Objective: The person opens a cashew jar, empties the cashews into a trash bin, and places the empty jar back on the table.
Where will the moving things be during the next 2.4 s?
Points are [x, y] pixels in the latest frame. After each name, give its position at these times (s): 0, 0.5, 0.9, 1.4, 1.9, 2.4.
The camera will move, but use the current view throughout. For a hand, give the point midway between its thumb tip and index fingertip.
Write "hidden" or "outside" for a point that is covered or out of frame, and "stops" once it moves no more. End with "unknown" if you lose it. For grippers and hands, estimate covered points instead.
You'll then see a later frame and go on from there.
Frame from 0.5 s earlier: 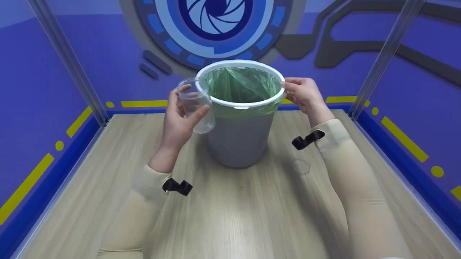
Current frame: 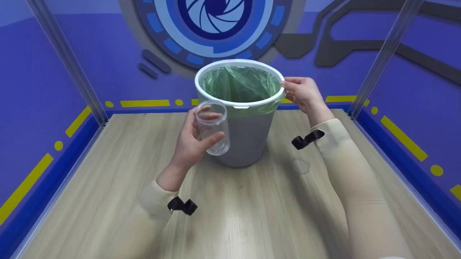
clear plastic jar: [213, 129] [234, 157] [241, 174] [243, 185] [242, 190] [242, 190]
left hand: [220, 123] [241, 155] [248, 172] [249, 183] [248, 190] [248, 190]

